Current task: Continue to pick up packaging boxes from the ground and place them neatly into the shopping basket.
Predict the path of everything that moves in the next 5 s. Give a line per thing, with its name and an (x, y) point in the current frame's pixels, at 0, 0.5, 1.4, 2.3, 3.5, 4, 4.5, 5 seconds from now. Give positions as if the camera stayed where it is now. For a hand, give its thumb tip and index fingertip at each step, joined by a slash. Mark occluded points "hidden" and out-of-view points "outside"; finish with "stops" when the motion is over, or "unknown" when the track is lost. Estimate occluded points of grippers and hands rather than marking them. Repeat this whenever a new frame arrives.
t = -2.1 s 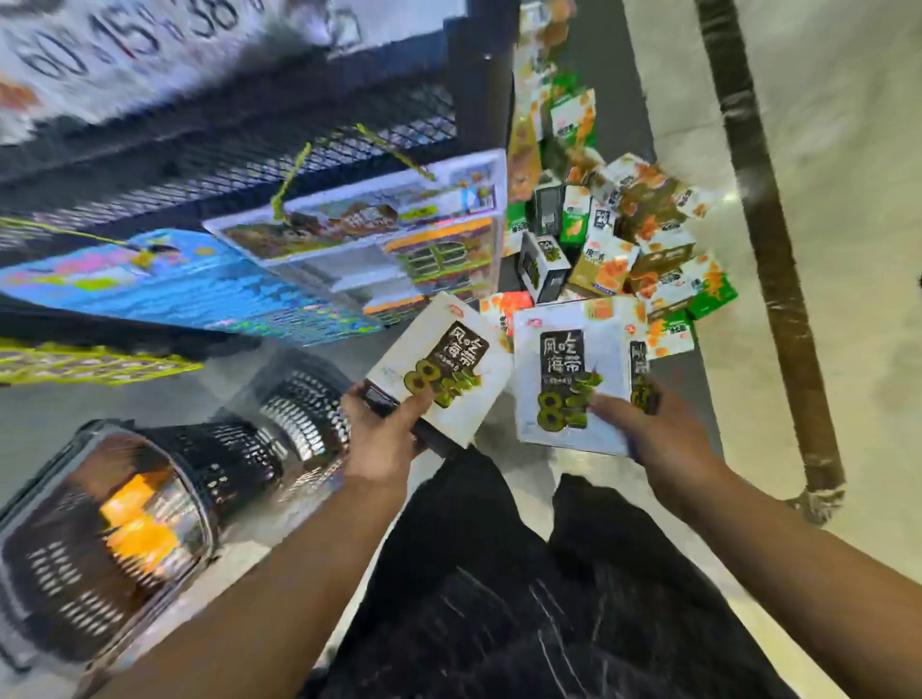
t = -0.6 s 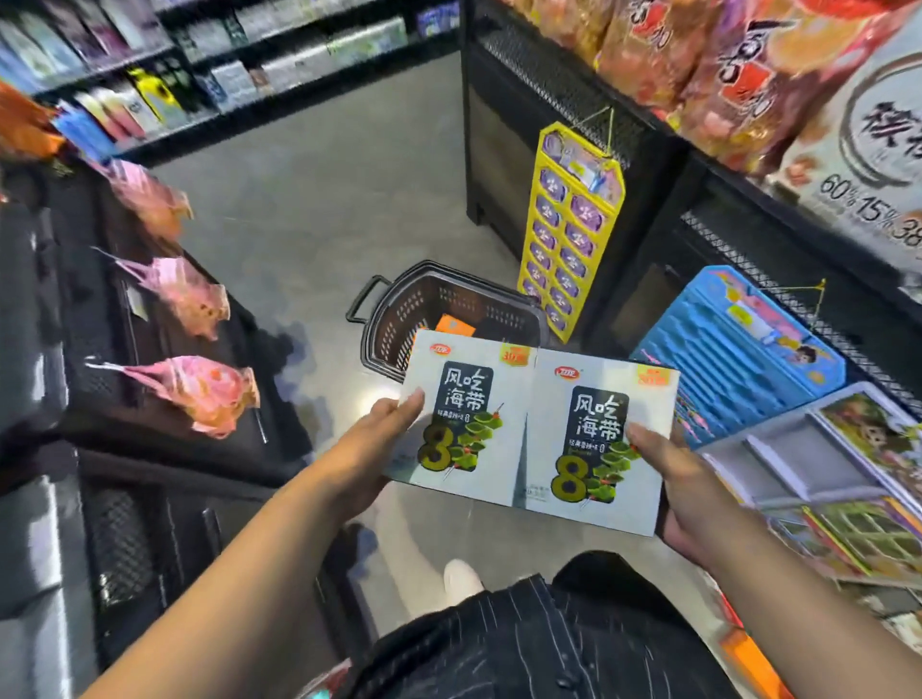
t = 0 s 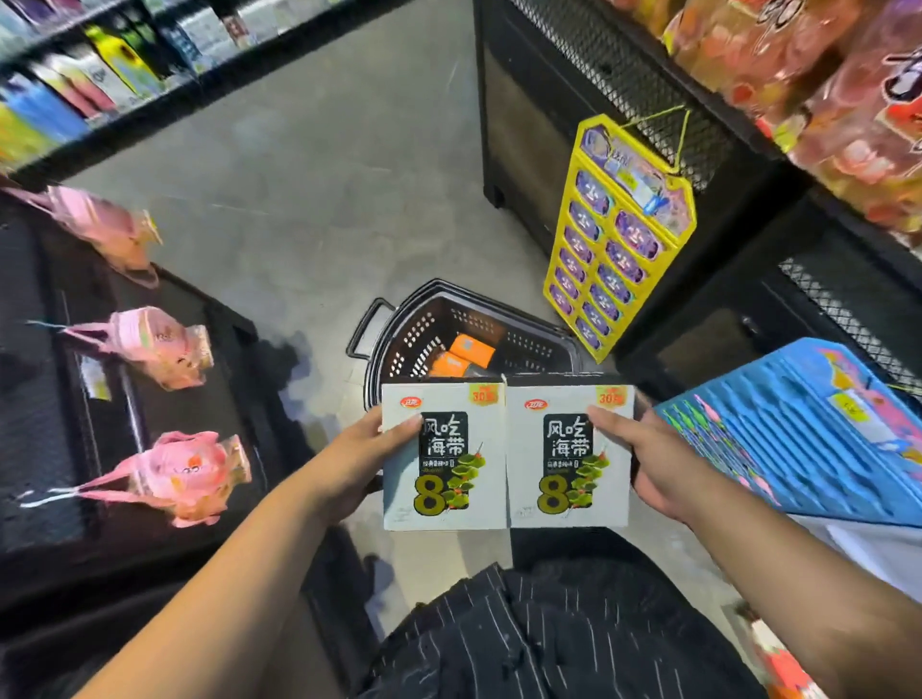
white and black kelp snack box: (444, 454) (446, 357) (457, 385) (482, 397) (460, 420) (456, 419) (460, 363) hidden
white and black kelp snack box: (569, 453) (527, 349) (501, 360) (505, 364) (504, 365) (504, 365) (504, 365) hidden
left hand: (428, 413)/(428, 403) (436, 349)/(422, 342) (439, 393)/(443, 370) (462, 404)/(470, 376) (450, 411)/(449, 398) (448, 406)/(447, 395) (462, 350)/(471, 314) (547, 384)/(576, 319)
right hand: (586, 410)/(588, 384) (530, 339)/(552, 306) (504, 370)/(522, 350) (513, 364)/(519, 367) (461, 426)/(483, 420) (458, 419)/(484, 421) (490, 369)/(525, 342) (583, 427)/(650, 420)

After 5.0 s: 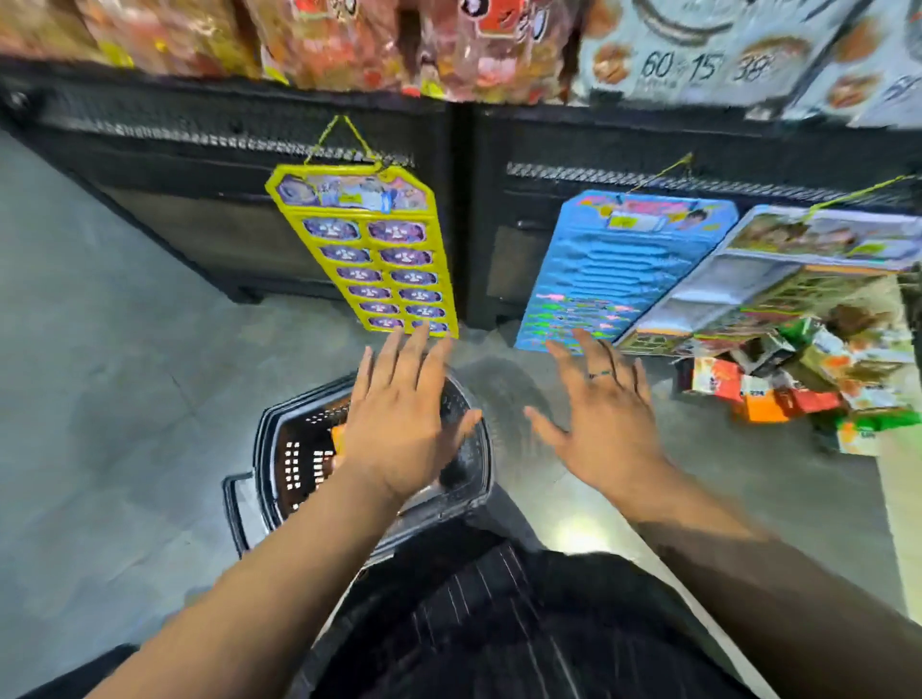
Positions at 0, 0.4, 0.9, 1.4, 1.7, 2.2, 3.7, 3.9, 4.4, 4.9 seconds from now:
gold and white konjac snack box: hidden (823, 359) (823, 359) (823, 359) (823, 359) (823, 359) (822, 363) (841, 361) outside outside
gold and white konjac snack box: hidden (865, 393) (865, 393) (865, 393) (865, 393) (865, 393) (862, 393) (876, 399) outside outside
left hand: (486, 408)/(450, 337) outside/(889, 390) outside outside outside (880, 342)/(865, 316) (835, 347)/(809, 344) (862, 343)/(825, 340) outside/(908, 306) outside
right hand: (541, 407)/(568, 350) outside outside outside outside (901, 363)/(901, 368) (877, 387)/(874, 400) (892, 398)/(896, 408) outside outside

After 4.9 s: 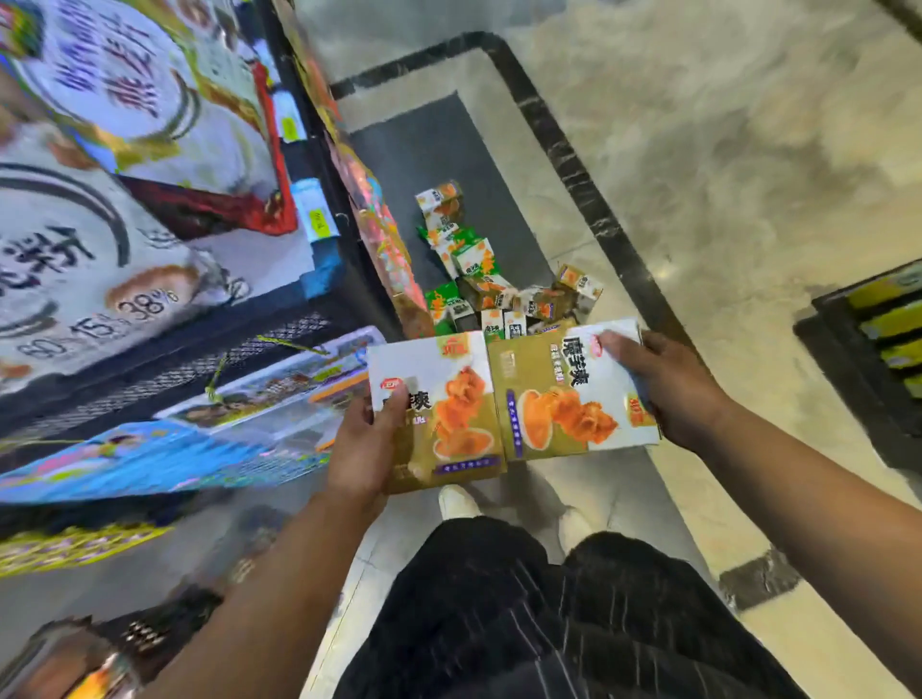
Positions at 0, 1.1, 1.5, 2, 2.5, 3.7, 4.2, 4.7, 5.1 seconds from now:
gold and white konjac snack box: (436, 411) outside outside outside outside outside outside outside outside
gold and white konjac snack box: (573, 391) outside outside outside outside outside (91, 698) outside outside
left hand: (403, 380)/(401, 378) outside outside outside outside outside outside outside outside
right hand: (599, 337)/(593, 340) outside outside outside outside outside/(94, 686) (146, 679)/(120, 658) (106, 689)/(114, 670) outside/(97, 685)

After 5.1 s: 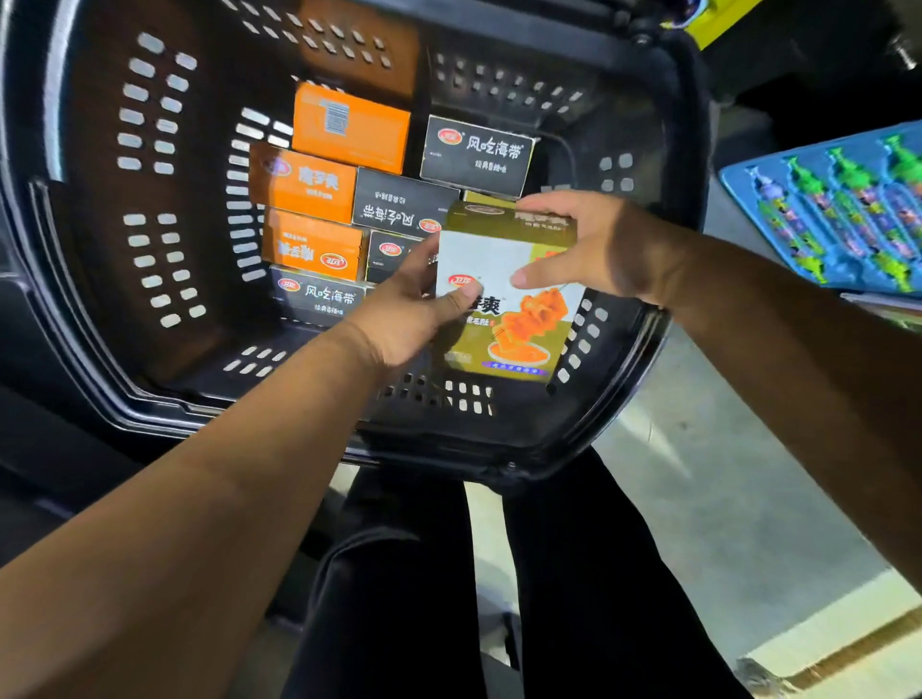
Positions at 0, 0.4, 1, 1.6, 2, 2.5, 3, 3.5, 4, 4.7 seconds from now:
gold and white konjac snack box: (507, 288) (478, 254) (487, 263) (502, 302) (513, 298) (507, 313) (503, 330) (510, 320) (519, 321) (625, 560)
left hand: (486, 287)/(467, 244) (479, 289)/(466, 272) (468, 268)/(451, 270) (476, 308)/(456, 300) (473, 289)/(463, 282) (475, 303)/(464, 297) (475, 329)/(479, 325) (491, 313)/(472, 304) (489, 315)/(467, 313) (523, 616)/(551, 338)
right hand: (501, 294)/(510, 207) (504, 285)/(504, 212) (516, 315)/(530, 235) (527, 338)/(548, 282) (541, 308)/(550, 286) (547, 351)/(541, 293) (544, 366)/(529, 314) (524, 358)/(548, 301) (544, 369)/(537, 321) (662, 653)/(839, 513)

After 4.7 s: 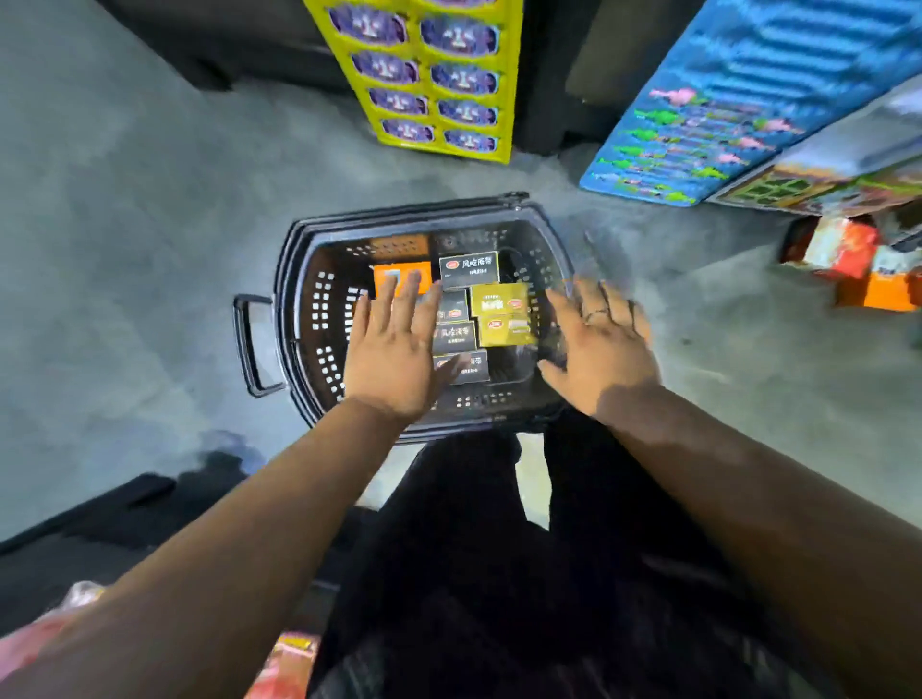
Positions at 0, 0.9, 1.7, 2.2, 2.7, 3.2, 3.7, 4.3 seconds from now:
left hand: (466, 346)/(429, 274) outside outside outside outside outside outside outside
right hand: (540, 357)/(552, 279) outside outside outside outside outside outside outside

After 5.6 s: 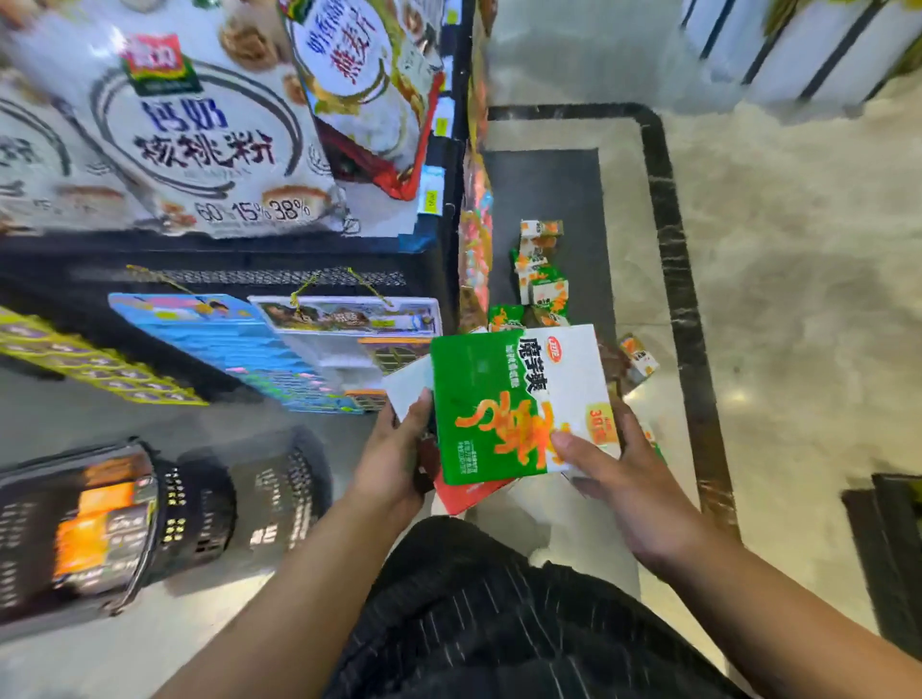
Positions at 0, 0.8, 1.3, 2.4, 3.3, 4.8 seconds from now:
red and white konjac snack box: (432, 432) outside outside outside outside (70, 491)
green and white konjac snack box: (523, 404) (218, 659) outside outside (99, 490) (138, 482)
left hand: (432, 393)/(438, 382) outside outside outside outside (57, 513)/(57, 486)
right hand: (551, 432)/(581, 376) (141, 651)/(162, 557) outside outside (86, 507)/(93, 472) (134, 490)/(135, 460)

